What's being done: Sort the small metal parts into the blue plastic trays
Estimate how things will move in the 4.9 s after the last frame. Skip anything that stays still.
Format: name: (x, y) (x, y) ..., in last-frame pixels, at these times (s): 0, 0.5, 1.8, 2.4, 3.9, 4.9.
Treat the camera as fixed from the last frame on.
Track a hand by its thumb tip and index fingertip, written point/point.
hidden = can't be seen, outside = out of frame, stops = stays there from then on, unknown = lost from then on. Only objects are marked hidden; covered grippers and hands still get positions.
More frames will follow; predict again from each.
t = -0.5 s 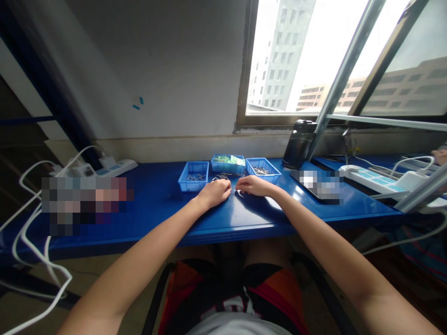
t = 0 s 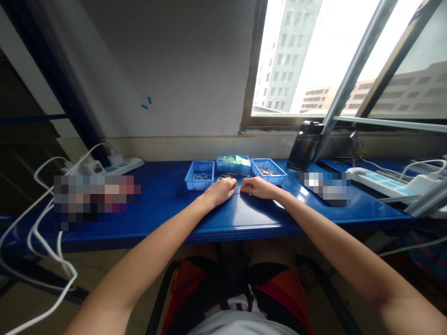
small metal pin: (240, 190) (238, 184) (240, 184) (239, 184) (243, 176) hidden
left hand: (234, 189)/(234, 191) (235, 184)/(232, 188) (239, 186)/(241, 185) (239, 189)/(238, 188) (235, 188)/(234, 179) (235, 190)/(232, 191)
right hand: (241, 189)/(242, 191) (242, 183)/(243, 190) (239, 187)/(244, 193) (241, 186)/(240, 188) (246, 180)/(244, 181) (241, 184)/(244, 182)

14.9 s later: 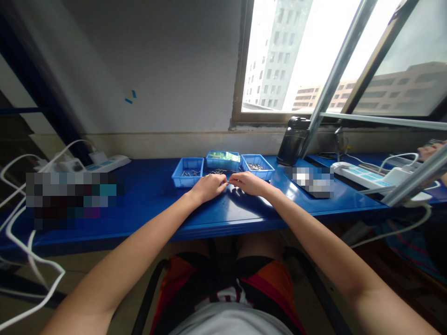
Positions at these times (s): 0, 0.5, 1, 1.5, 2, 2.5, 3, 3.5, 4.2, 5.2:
left hand: (227, 185)/(225, 186) (224, 183)/(222, 185) (224, 180)/(222, 183) (223, 180)/(222, 183) (228, 183)/(228, 181) (227, 184)/(230, 183) (226, 185)/(226, 184) (225, 184)/(223, 184) (229, 184)/(231, 178) (224, 185)/(225, 185)

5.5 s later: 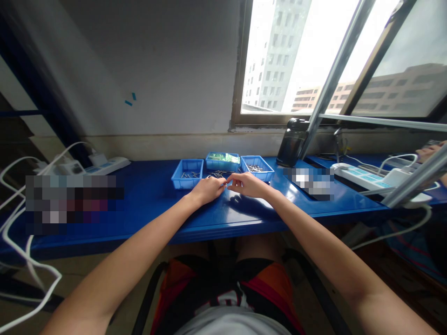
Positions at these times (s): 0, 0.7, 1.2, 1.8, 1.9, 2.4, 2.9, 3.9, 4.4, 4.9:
right hand: (229, 188)/(226, 185) (233, 183)/(231, 186) (233, 183)/(232, 187) (233, 183)/(232, 186) (232, 183)/(230, 183) (233, 181)/(232, 181) (245, 169)/(247, 168) (228, 183)/(230, 178) (226, 180)/(233, 179) (223, 179)/(234, 179)

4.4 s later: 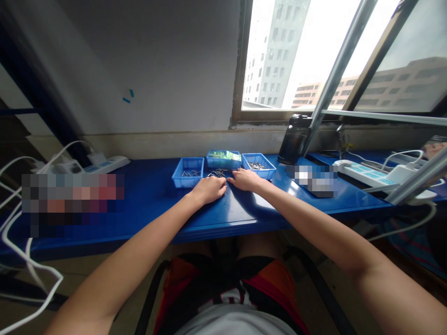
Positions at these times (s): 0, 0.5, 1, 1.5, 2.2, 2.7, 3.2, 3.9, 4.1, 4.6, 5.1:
small metal pin: hidden hidden hidden hidden hidden hidden (229, 171) (231, 174) (234, 178) (233, 179) (231, 184)
right hand: (227, 178)/(234, 177) (224, 177)/(235, 177) (226, 175)/(233, 177) (234, 178)/(234, 179) (234, 175)/(232, 175) (232, 174)/(230, 175) (233, 173)/(231, 175) (234, 177)/(233, 176) (237, 180)/(236, 177) (237, 180)/(236, 181) (234, 184)/(232, 185)

